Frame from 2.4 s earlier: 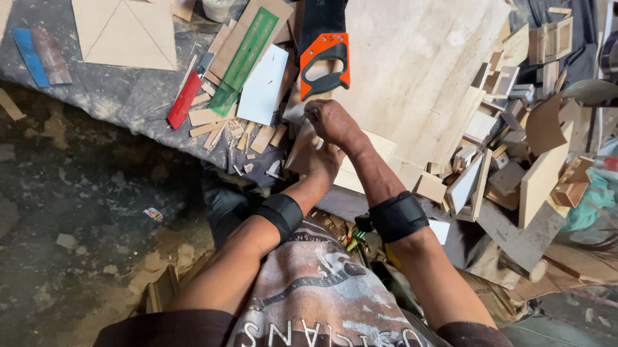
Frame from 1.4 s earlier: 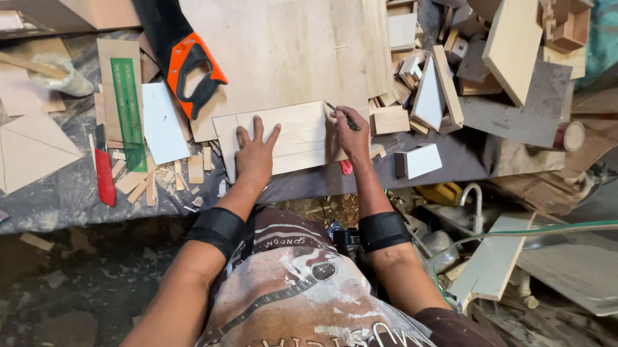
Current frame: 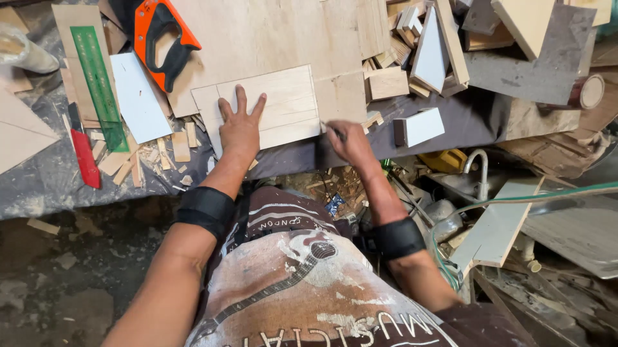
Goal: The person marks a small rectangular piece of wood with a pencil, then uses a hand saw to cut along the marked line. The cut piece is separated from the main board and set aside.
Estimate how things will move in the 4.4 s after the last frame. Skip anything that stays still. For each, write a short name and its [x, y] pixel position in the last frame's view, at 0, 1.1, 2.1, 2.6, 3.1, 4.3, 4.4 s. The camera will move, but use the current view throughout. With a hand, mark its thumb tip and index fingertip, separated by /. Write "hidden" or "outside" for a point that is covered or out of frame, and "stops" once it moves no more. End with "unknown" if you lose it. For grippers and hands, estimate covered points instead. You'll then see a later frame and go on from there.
small rectangular plywood piece with pencil lines: [259, 110] [262, 113] [259, 113] [261, 114] [263, 115] [297, 105] [297, 101]
dark marking pencil: [330, 127] [327, 82] [333, 124] [338, 63] [301, 64] [196, 89] [196, 96]
left hand: [240, 134]/[264, 94] [242, 133]/[263, 94] [243, 136]/[264, 95] [245, 134]/[265, 96] [248, 130]/[265, 96] [272, 135]/[267, 119] [273, 128]/[272, 121]
right hand: [328, 130]/[328, 124] [319, 80]/[320, 74] [327, 124]/[328, 118] [332, 62]/[332, 60] [290, 64]/[292, 62] [182, 101]/[179, 99] [183, 105]/[182, 103]

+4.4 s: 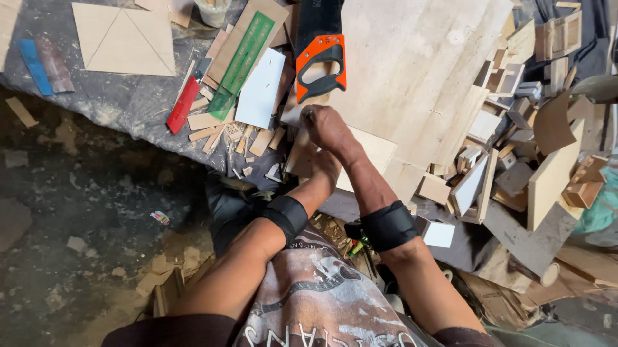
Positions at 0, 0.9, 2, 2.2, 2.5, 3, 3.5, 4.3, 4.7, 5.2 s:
small rectangular plywood piece with pencil lines: [355, 157] hidden [102, 89] [95, 63] [113, 38] [100, 21] [101, 27] [102, 24] [140, 71] [234, 89]
dark marking pencil: [309, 115] [384, 210] [233, 115] [224, 94] [219, 67] [195, 61] stops
hand saw with orange handle: [321, 37] [321, 37] [321, 37] [321, 37] [321, 37] [321, 37] [325, 11] [350, 99] [392, 194] [402, 236]
left hand: [329, 167]/[329, 160] [335, 165]/[344, 157] [33, 73]/[33, 78] [19, 40]/[18, 44] [39, 12]/[33, 10] [101, 92]/[95, 71] [28, 126]/[9, 113] outside [71, 44]/[85, 43] [199, 84]/[205, 83]
right hand: [306, 119]/[305, 117] [369, 205]/[381, 214] [229, 126]/[234, 107] [220, 109]/[223, 92] [233, 89]/[243, 69] [329, 89]/[351, 96] [342, 60]/[352, 61] [353, 173]/[370, 180] [384, 263]/[389, 264] [389, 310]/[391, 302]

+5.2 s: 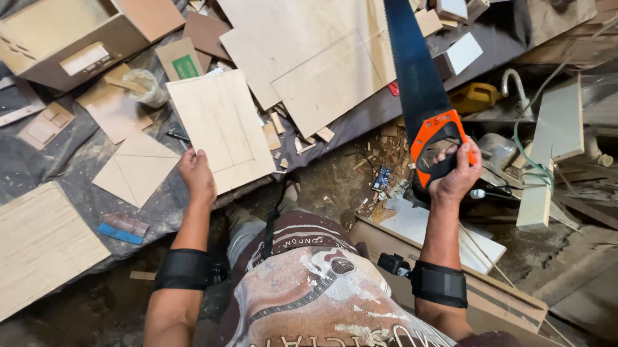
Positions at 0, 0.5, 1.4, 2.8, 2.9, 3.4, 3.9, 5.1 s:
small rectangular plywood piece with pencil lines: [221, 130] [221, 129] [230, 134] [30, 235] [28, 236] [28, 231] [32, 230] [2, 240]
hand saw with orange handle: [422, 87] [410, 82] [380, 85] [290, 224] [281, 244] [210, 329] [169, 238] outside
left hand: [201, 150]/[203, 146] [213, 156]/[205, 148] [221, 157]/[218, 154] outside [4, 255]/outside outside outside [9, 245]/[26, 241]
right hand: [469, 142]/[465, 137] [458, 131]/[454, 126] [426, 129]/[419, 130] [328, 316]/[316, 311] [314, 340]/[304, 331] outside [205, 318]/[194, 310] outside

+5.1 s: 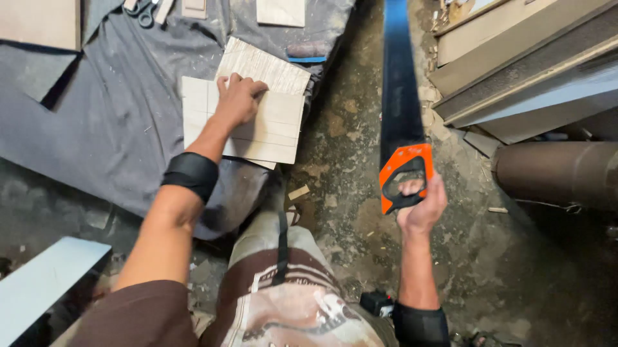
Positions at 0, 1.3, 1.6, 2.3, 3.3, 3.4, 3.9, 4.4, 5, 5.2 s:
hand saw with orange handle: [402, 111] [278, 202] [281, 194] [277, 165] [276, 158] [277, 161] [275, 163] [273, 171] [276, 161] [282, 146]
right hand: [442, 178]/[426, 166] [265, 235]/[284, 222] [264, 235]/[284, 224] [254, 220]/[274, 209] [246, 213]/[268, 206] [247, 215]/[268, 208] [245, 218]/[266, 212] [243, 223]/[263, 217] [250, 218]/[269, 211] [256, 203]/[275, 196]

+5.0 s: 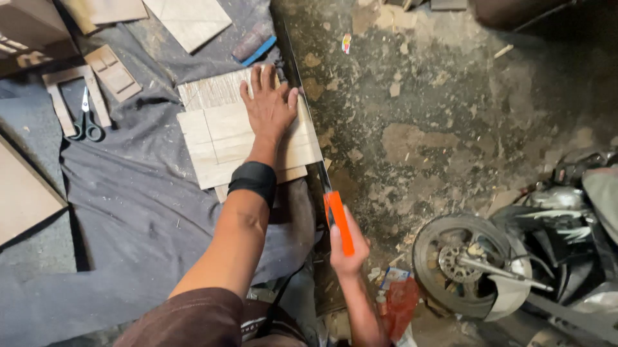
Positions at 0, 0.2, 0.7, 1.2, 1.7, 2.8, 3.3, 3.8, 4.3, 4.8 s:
hand saw with orange handle: [319, 157] [314, 140] [313, 125] [305, 114] [309, 112] [313, 147] [318, 148] [315, 149] [317, 156] [319, 158]
left hand: [296, 90]/[287, 90] [297, 90]/[287, 90] [297, 91]/[287, 91] [295, 94]/[285, 89] [288, 115]/[281, 90] [287, 116]/[282, 90] [293, 118]/[285, 91] stops
right hand: [336, 222]/[346, 205] [331, 206]/[341, 188] [324, 189]/[334, 170] [316, 167]/[328, 148] [316, 175]/[322, 156] [320, 205]/[326, 187] [327, 209]/[334, 191] [321, 209]/[328, 190] [325, 213]/[332, 193] [328, 214]/[335, 195]

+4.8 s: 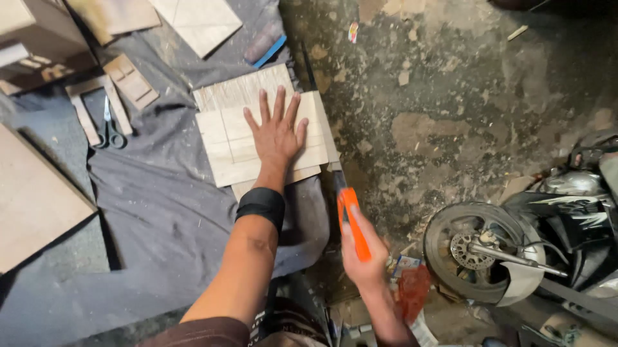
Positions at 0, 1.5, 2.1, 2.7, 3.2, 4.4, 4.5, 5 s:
hand saw with orange handle: [334, 162] [336, 159] [325, 110] [324, 109] [323, 107] [329, 141] [338, 166] [338, 161]
right hand: [344, 215]/[351, 197] [356, 220]/[356, 197] [343, 177]/[343, 158] [338, 161]/[338, 141] [338, 157]/[339, 138] [346, 200]/[348, 179] [357, 232]/[359, 208] [355, 225]/[359, 201]

